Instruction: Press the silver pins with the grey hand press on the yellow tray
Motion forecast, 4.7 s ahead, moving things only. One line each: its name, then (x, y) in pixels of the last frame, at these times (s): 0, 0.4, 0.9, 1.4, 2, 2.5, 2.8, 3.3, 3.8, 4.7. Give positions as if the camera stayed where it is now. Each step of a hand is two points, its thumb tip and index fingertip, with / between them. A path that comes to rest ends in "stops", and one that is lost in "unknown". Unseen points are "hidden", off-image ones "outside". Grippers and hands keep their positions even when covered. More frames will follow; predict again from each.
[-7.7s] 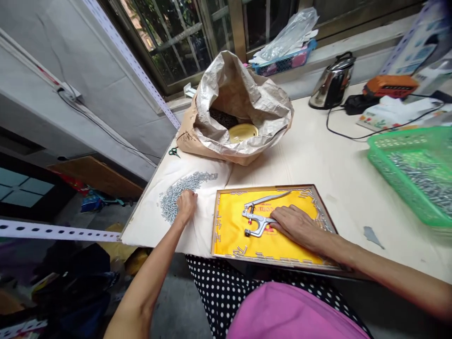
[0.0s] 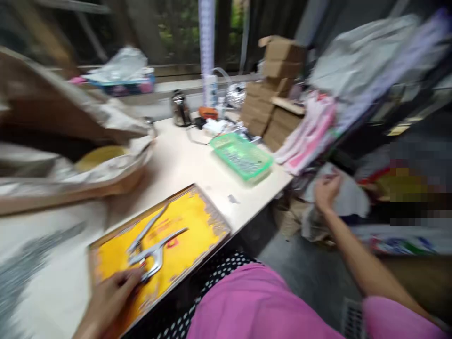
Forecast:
grey metal hand press: (150, 252) (150, 252) (147, 257) (152, 256) (155, 259) (154, 259) (157, 257) (160, 249) (143, 253) (174, 253)
left hand: (159, 259)/(146, 272) (145, 273)/(140, 287) (142, 274)/(135, 292) (144, 275)/(139, 290) (146, 279)/(133, 306) (146, 279)/(135, 308) (160, 261)/(145, 243) (162, 254)/(158, 250) (162, 258)/(167, 251) outside
right hand: (324, 168)/(324, 160) (184, 200)/(172, 198) (149, 234)/(142, 236) (166, 249)/(169, 253) (168, 251)/(168, 251) (167, 252)/(159, 229) (168, 252)/(160, 235) (169, 243)/(170, 244) (158, 233)/(149, 229) (176, 217)/(178, 219)

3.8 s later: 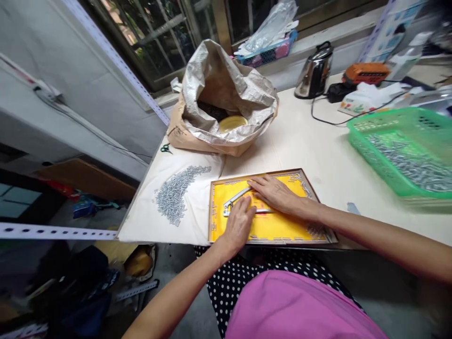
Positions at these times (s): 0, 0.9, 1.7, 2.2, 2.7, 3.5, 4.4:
grey metal hand press: (239, 202) (259, 216) (259, 215) (258, 215) (258, 215) (253, 207) (251, 209)
small silver pin: hidden hidden hidden (190, 196) (199, 202) (246, 216) (244, 220)
left hand: (252, 214)/(256, 211) (180, 194)/(180, 194) (180, 195)/(180, 197) (189, 195)/(191, 196) (198, 204)/(201, 205) (250, 211)/(244, 217) (249, 218)/(242, 224)
right hand: (253, 194)/(247, 187) (272, 190)/(270, 191) (272, 189)/(272, 192) (272, 188)/(272, 192) (272, 187)/(272, 191) (263, 203)/(268, 203) (263, 212)/(264, 207)

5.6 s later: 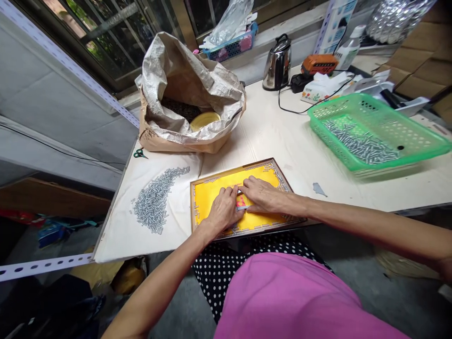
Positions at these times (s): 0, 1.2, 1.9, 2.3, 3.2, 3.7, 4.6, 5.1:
grey metal hand press: (238, 200) (225, 204) (246, 193) (243, 203) (243, 208) (237, 204) stops
small silver pin: hidden hidden hidden hidden hidden (223, 210) (231, 217) (231, 217)
left hand: (240, 209)/(239, 191) (214, 195)/(213, 190) (220, 217)/(222, 217) (165, 197)/(165, 199) (164, 195)/(167, 195) (227, 211)/(223, 212) (233, 214)/(227, 225) (234, 213)/(227, 226)
right hand: (247, 207)/(241, 192) (239, 206)/(238, 200) (261, 199)/(262, 200) (256, 208)/(258, 210) (257, 211)/(255, 213) (256, 204)/(252, 208) (251, 204)/(249, 206) (251, 207)/(244, 183)

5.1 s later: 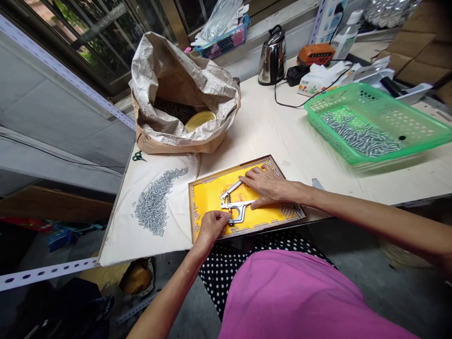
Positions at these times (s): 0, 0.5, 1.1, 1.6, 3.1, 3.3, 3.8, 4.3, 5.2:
grey metal hand press: (236, 204) (239, 203) (238, 194) (232, 195) (245, 199) (236, 204) stops
small silver pin: hidden hidden hidden hidden (207, 217) (219, 211) (228, 214) stops
left hand: (233, 213)/(226, 226) (243, 210)/(237, 193) (238, 198)/(237, 193) (236, 196)/(229, 182) (206, 217)/(209, 219) (218, 212)/(219, 213) (228, 213)/(228, 217) (229, 216)/(225, 227) (225, 213)/(223, 225)
right hand: (250, 206)/(242, 182) (248, 205)/(243, 190) (246, 190)/(243, 192) (240, 194)/(234, 187) (263, 204)/(261, 206) (257, 205)/(254, 208) (253, 206)/(252, 209) (249, 206)/(246, 202) (248, 207)/(236, 187)

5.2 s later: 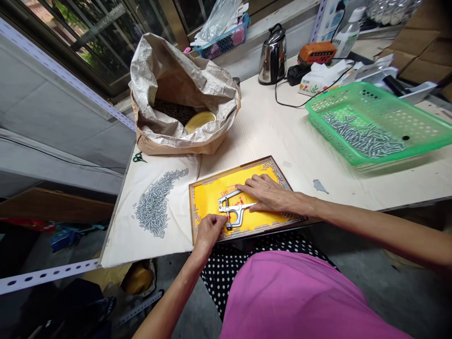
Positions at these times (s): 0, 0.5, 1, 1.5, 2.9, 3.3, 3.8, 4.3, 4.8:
grey metal hand press: (234, 207) (238, 203) (238, 199) (227, 200) (226, 206) stops
left hand: (225, 215)/(224, 227) (244, 210)/(238, 191) (239, 202)/(235, 199) (246, 214)/(246, 214) (164, 207)/(154, 200) (181, 204)/(177, 194) (184, 206)/(189, 202) (181, 205)/(186, 207) (193, 205)/(194, 204)
right hand: (248, 209)/(237, 188) (247, 209)/(236, 189) (245, 196)/(243, 198) (244, 181)/(245, 183) (243, 182)/(244, 184) (244, 181)/(243, 183) (242, 181)/(242, 183) (243, 181)/(241, 182) (237, 200)/(242, 200)

